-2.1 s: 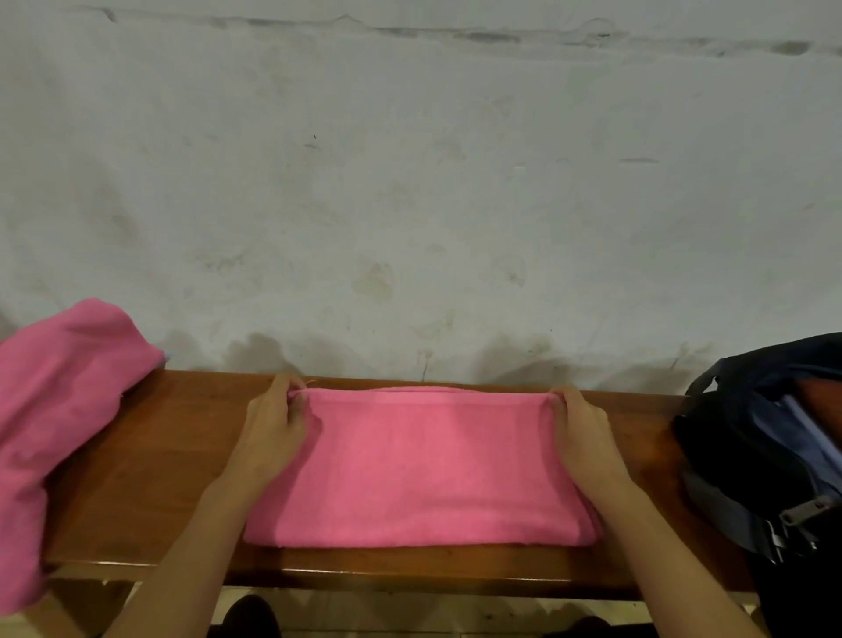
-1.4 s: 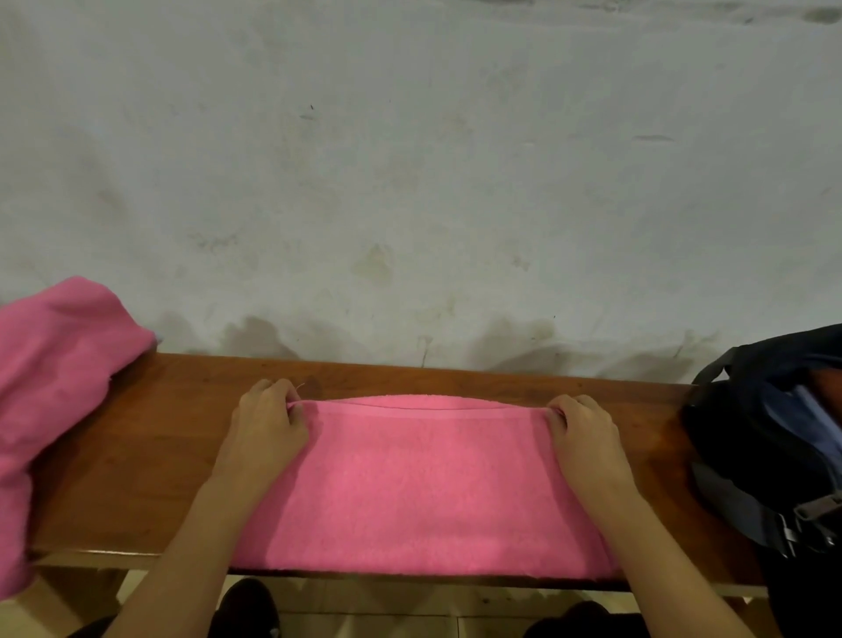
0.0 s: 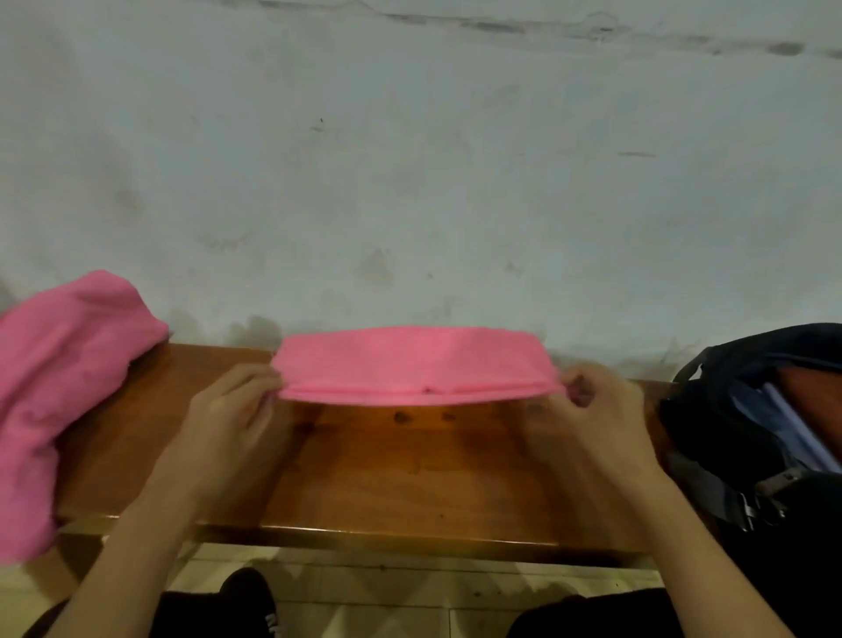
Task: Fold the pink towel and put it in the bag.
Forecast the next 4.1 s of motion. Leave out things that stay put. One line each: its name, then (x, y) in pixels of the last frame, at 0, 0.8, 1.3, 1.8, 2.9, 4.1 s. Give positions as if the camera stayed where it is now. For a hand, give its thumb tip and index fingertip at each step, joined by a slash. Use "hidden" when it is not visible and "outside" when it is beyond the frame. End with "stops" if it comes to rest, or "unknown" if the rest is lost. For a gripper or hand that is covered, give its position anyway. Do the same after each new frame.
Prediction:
pink towel: (416, 366) (408, 424) (408, 435) (410, 436) (411, 431) (424, 446)
left hand: (273, 392)/(285, 383) (379, 483)/(378, 465) (373, 502)/(361, 495) (372, 499)/(360, 509) (437, 504)/(421, 506) (427, 414)/(415, 372)
right hand: (545, 390)/(550, 394) (480, 482)/(483, 480) (486, 493)/(486, 489) (489, 495)/(493, 500) (438, 510)/(445, 510) (437, 412)/(447, 375)

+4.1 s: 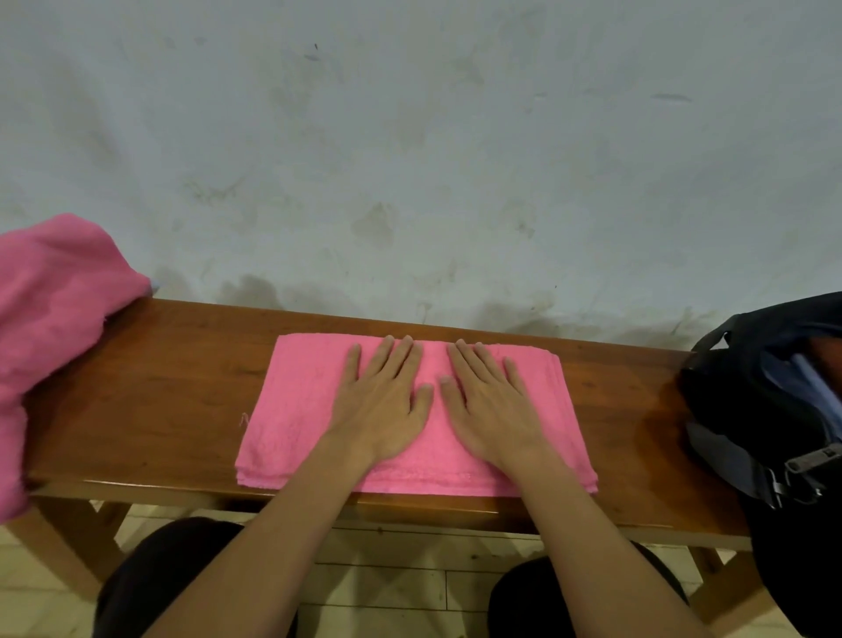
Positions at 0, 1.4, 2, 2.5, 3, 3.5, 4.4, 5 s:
pink towel: (428, 413) (419, 414) (413, 416) (371, 408) (426, 415) (405, 412) (444, 453) (425, 476)
left hand: (431, 379)/(419, 335) (315, 393)/(281, 390) (291, 374)/(292, 329) (352, 327)/(337, 277) (446, 347)/(425, 282) (466, 387)/(458, 314) (408, 375)/(393, 372) (415, 391)/(424, 380)
right hand: (442, 377)/(453, 339) (452, 394)/(475, 349) (435, 406)/(449, 353) (361, 421)/(394, 353) (443, 399)/(466, 343) (478, 376)/(477, 355) (481, 396)/(497, 416) (446, 418)/(465, 417)

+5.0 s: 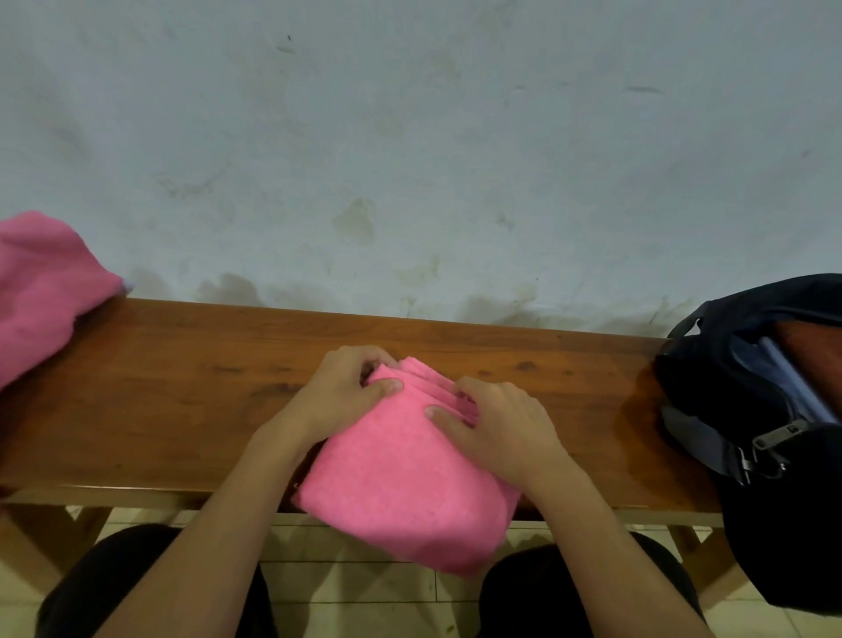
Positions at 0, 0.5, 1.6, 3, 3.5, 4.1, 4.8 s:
pink towel: (408, 467) (423, 461) (421, 456) (431, 441) (419, 432) (435, 410) (437, 414)
left hand: (397, 383)/(406, 372) (398, 386)/(398, 378) (391, 370)/(390, 368) (384, 337)/(379, 345) (386, 379)/(376, 319) (388, 380)/(397, 331) (441, 393)/(434, 348)
right hand: (428, 409)/(446, 408) (459, 384)/(484, 391) (480, 401)/(480, 395) (495, 365)/(507, 367) (427, 408)/(449, 357) (445, 391)/(460, 343) (437, 402)/(440, 356)

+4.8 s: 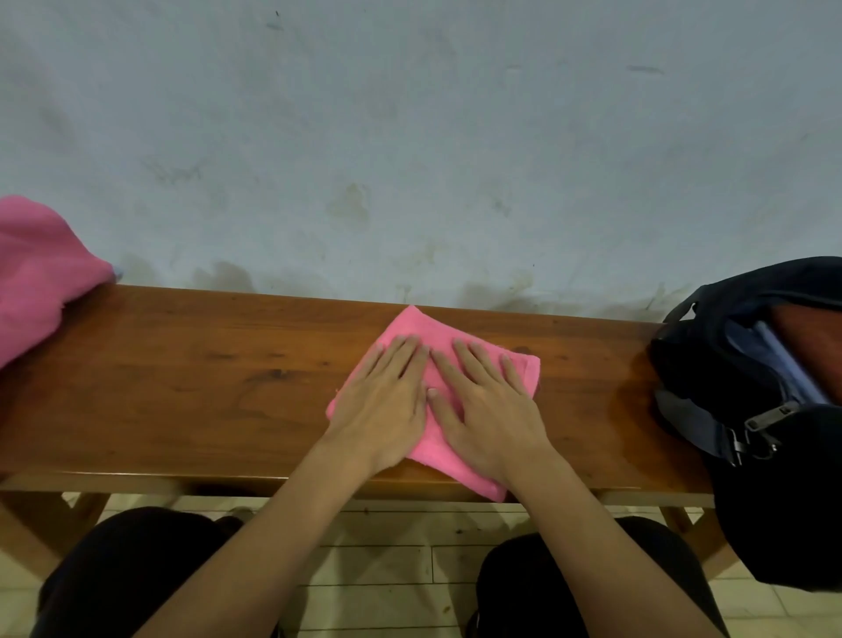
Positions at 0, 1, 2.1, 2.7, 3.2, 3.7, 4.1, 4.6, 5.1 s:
pink towel: (432, 399) (442, 402) (457, 408) (589, 373) outside outside outside outside outside
left hand: (435, 377)/(428, 333) (431, 364)/(433, 328) (425, 369)/(415, 321) (525, 346)/(521, 299) outside/(836, 244) outside outside/(835, 315) outside outside/(837, 326)
right hand: (431, 386)/(434, 341) (458, 371)/(480, 336) (482, 375)/(503, 376) (584, 338)/(568, 312) outside outside outside outside outside

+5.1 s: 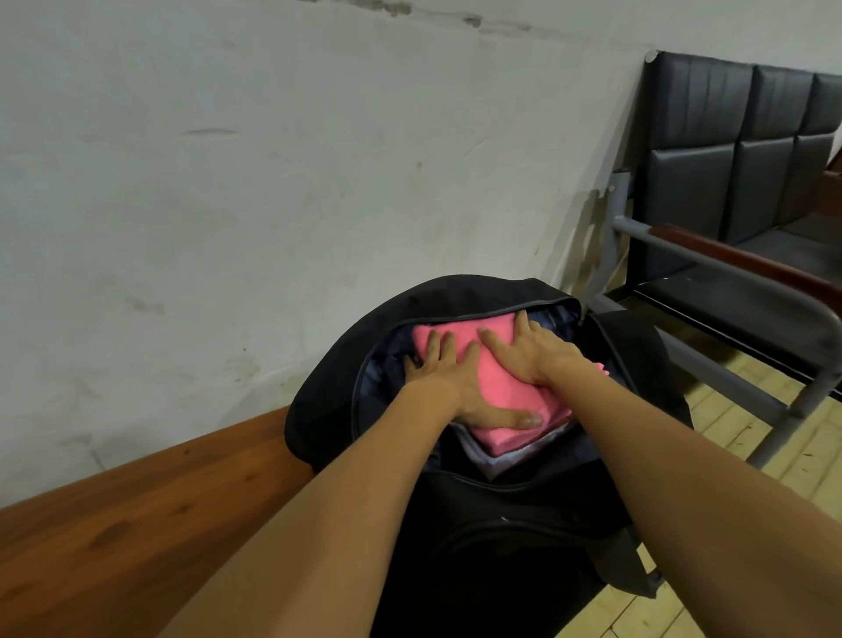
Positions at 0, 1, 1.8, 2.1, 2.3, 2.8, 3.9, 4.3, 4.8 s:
pink towel: (500, 378) (355, 429) hidden hidden hidden hidden hidden hidden hidden
left hand: (529, 424)/(473, 333) outside unknown
right hand: (482, 329)/(524, 308) outside unknown

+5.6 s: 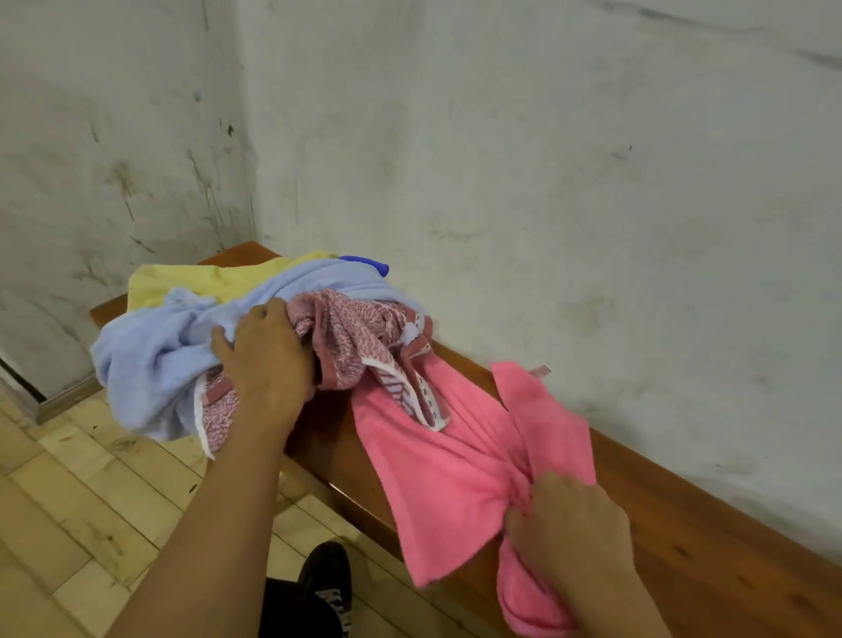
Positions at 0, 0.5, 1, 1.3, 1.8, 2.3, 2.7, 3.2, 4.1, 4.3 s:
pink towel with tag: (476, 474) (532, 493) (529, 490) (524, 490) (530, 496) (586, 558) (560, 558) (550, 546) (546, 546) (543, 544)
maroon and white patterned towel: (329, 353) (323, 374) (310, 357) (311, 351) (349, 351) stops
left hand: (291, 330)/(289, 322) (412, 392)/(394, 363) (375, 336)/(359, 299) (382, 333)/(364, 299) (543, 485)/(516, 429) (540, 568)/(525, 444) (678, 594)/(627, 487) (585, 498)/(565, 424) (669, 574)/(666, 505) (670, 574)/(668, 506)
right hand: (506, 485)/(523, 495) (557, 501)/(575, 538) (555, 498)/(572, 541) (555, 496)/(563, 527) (557, 500)/(571, 515) (697, 561)/(720, 561) (658, 616)/(644, 560) (744, 619)/(764, 623) outside outside/(777, 589)

